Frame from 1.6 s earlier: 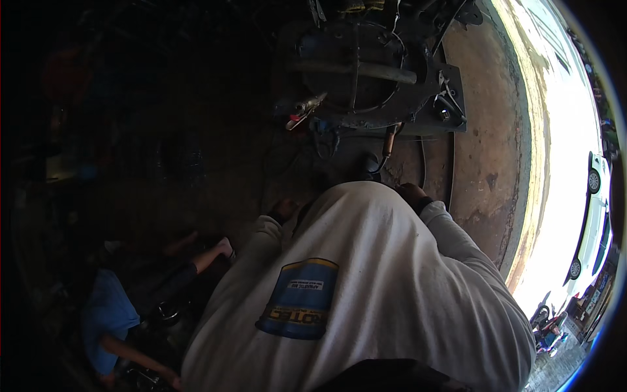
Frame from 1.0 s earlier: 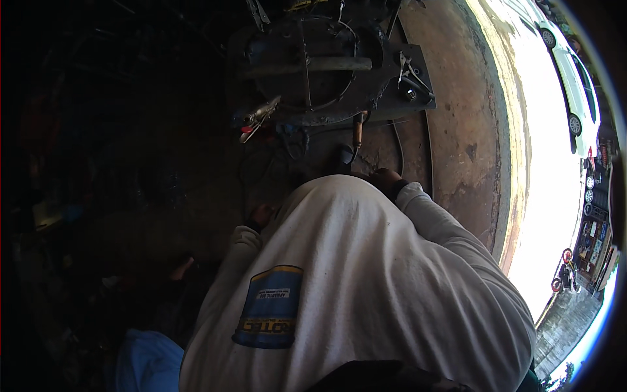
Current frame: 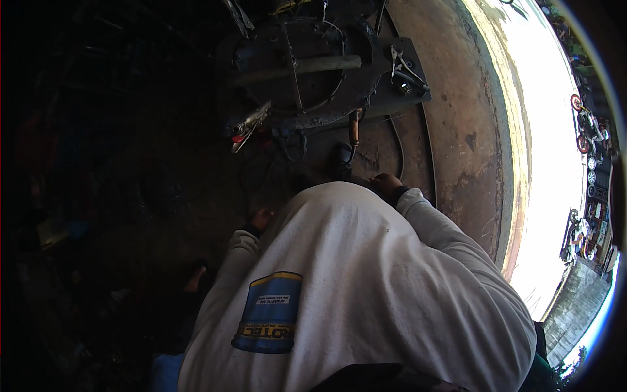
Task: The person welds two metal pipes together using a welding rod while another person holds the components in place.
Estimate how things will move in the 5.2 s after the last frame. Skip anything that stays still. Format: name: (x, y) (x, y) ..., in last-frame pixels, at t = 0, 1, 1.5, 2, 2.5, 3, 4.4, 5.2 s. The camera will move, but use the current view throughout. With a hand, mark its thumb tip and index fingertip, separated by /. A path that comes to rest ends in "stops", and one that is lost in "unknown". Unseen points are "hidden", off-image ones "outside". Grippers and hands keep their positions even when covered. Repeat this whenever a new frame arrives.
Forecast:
left hand: (274, 212)/(269, 209) (276, 212)/(273, 209) (299, 200)/(300, 196) (308, 199)/(308, 194) (370, 74)/(362, 67) (354, 67)/(348, 69) (353, 79)/(347, 79) (356, 80)/(349, 81)

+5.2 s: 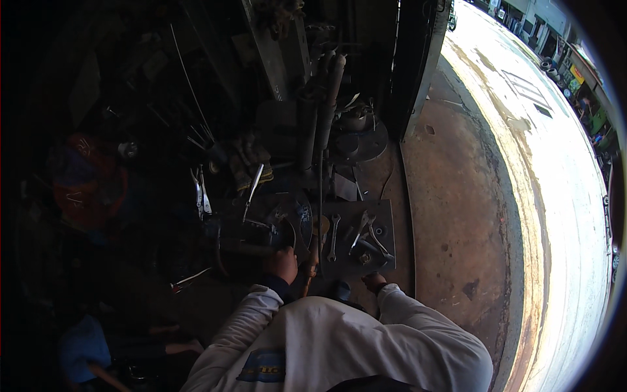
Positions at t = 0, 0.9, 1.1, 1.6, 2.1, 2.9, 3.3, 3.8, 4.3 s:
left hand: (295, 256)/(289, 256) (299, 255)/(294, 253) (298, 257)/(292, 254) (296, 253)/(295, 253) (294, 255)/(292, 255) (295, 257)/(291, 254) (295, 254)/(291, 250) (299, 254)/(294, 241) (298, 254)/(295, 242)
right hand: (363, 278)/(363, 280) (364, 280)/(358, 274) (365, 285)/(360, 279) (369, 284)/(365, 279) (363, 284)/(360, 280) (373, 290)/(367, 287) stops

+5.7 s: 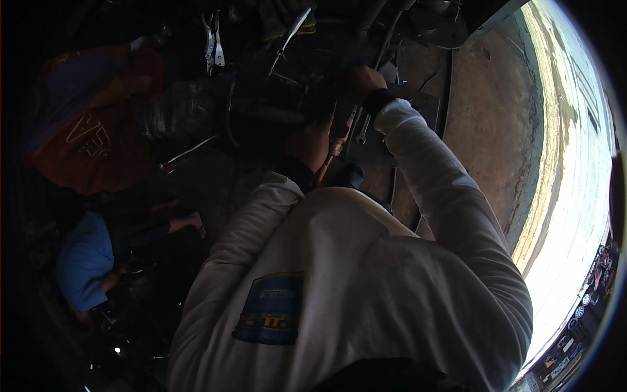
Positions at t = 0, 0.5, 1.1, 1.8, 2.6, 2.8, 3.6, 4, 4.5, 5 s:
right hand: (340, 81)/(338, 78) (369, 109)/(372, 107) (394, 195)/(394, 196) (393, 191)/(395, 192) (393, 183)/(396, 183) (396, 180)/(398, 179) (399, 181)/(398, 178) (398, 179)/(396, 175) (395, 178)/(392, 177) (392, 178)/(392, 177)

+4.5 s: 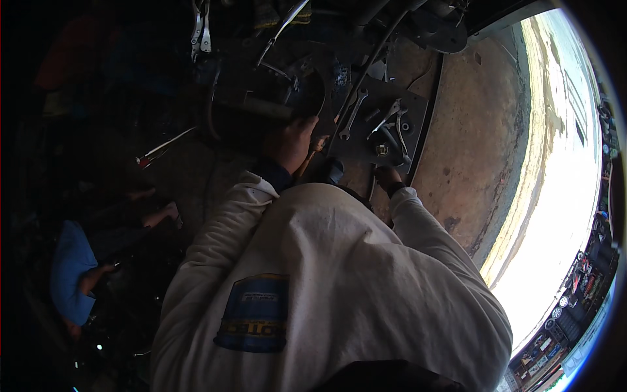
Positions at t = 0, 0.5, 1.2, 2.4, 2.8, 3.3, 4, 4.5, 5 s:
left hand: (310, 131)/(314, 119) (311, 127)/(317, 118) (318, 126)/(320, 119) (317, 123)/(323, 119) (323, 116)/(328, 115) (317, 129)/(320, 126) (323, 139)/(323, 129) (322, 140)/(324, 130) (326, 136)/(325, 129)
right hand: (376, 176)/(373, 174) (373, 175)/(374, 174) (377, 179)/(376, 176) (378, 183)/(377, 177) (375, 177)/(377, 177) (336, 79)/(337, 73) (296, 53)/(292, 51) (282, 54)/(286, 52) (287, 54)/(290, 52)

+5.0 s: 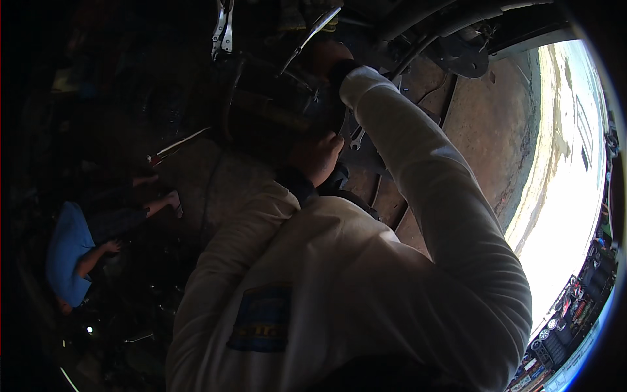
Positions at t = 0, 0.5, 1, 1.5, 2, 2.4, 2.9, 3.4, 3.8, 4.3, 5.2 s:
grey welding torch with black cable: (478, 15) (478, 15) (478, 15) (478, 15) (478, 15) (478, 15) (483, 10) (511, 14) (549, 74) (460, 135) (374, 122)
left hand: (338, 149)/(338, 142) (337, 148)/(337, 141) (337, 166)/(344, 154) (315, 194)/(314, 182) (334, 171)/(333, 159) (345, 131)/(343, 116) (343, 122)/(342, 108) (338, 118)/(339, 104) (337, 118)/(338, 104) (328, 111)/(328, 103) (336, 178)/(333, 168)
right hand: (306, 61)/(309, 59) (343, 73)/(347, 71) (356, 106)/(359, 103) (337, 78)/(344, 75) (326, 88)/(338, 83) (402, 113)/(409, 104) (441, 15)/(451, 7) (460, 10)/(475, 7) (506, 58)/(513, 44) (432, 161)/(438, 143) (382, 159)/(391, 140)

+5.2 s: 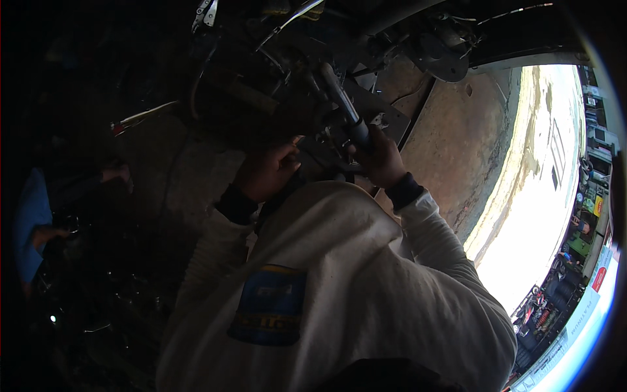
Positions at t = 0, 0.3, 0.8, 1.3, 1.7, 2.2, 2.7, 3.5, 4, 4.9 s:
grey welding torch with black cable: (345, 105) (371, 86) (370, 81) (330, 80) (320, 73) (274, 115) (286, 102) (313, 87) (303, 96) (301, 67)
left hand: (299, 163)/(297, 153) (351, 155)/(351, 142) (360, 157)/(357, 143) (335, 161)/(335, 152) (338, 155)/(327, 120) (294, 161)/(283, 152) (308, 151)/(294, 140) (335, 130)/(320, 121) (329, 145)/(311, 132) (325, 121)/(320, 100)
right hand: (349, 148)/(359, 130) (365, 129)/(364, 116) (355, 139)/(384, 95) (342, 136)/(358, 96) (329, 143)/(340, 97) (319, 80)/(321, 73) (309, 69)/(312, 62) (311, 69)/(311, 69) (316, 66)/(321, 65) (353, 107)/(354, 76)

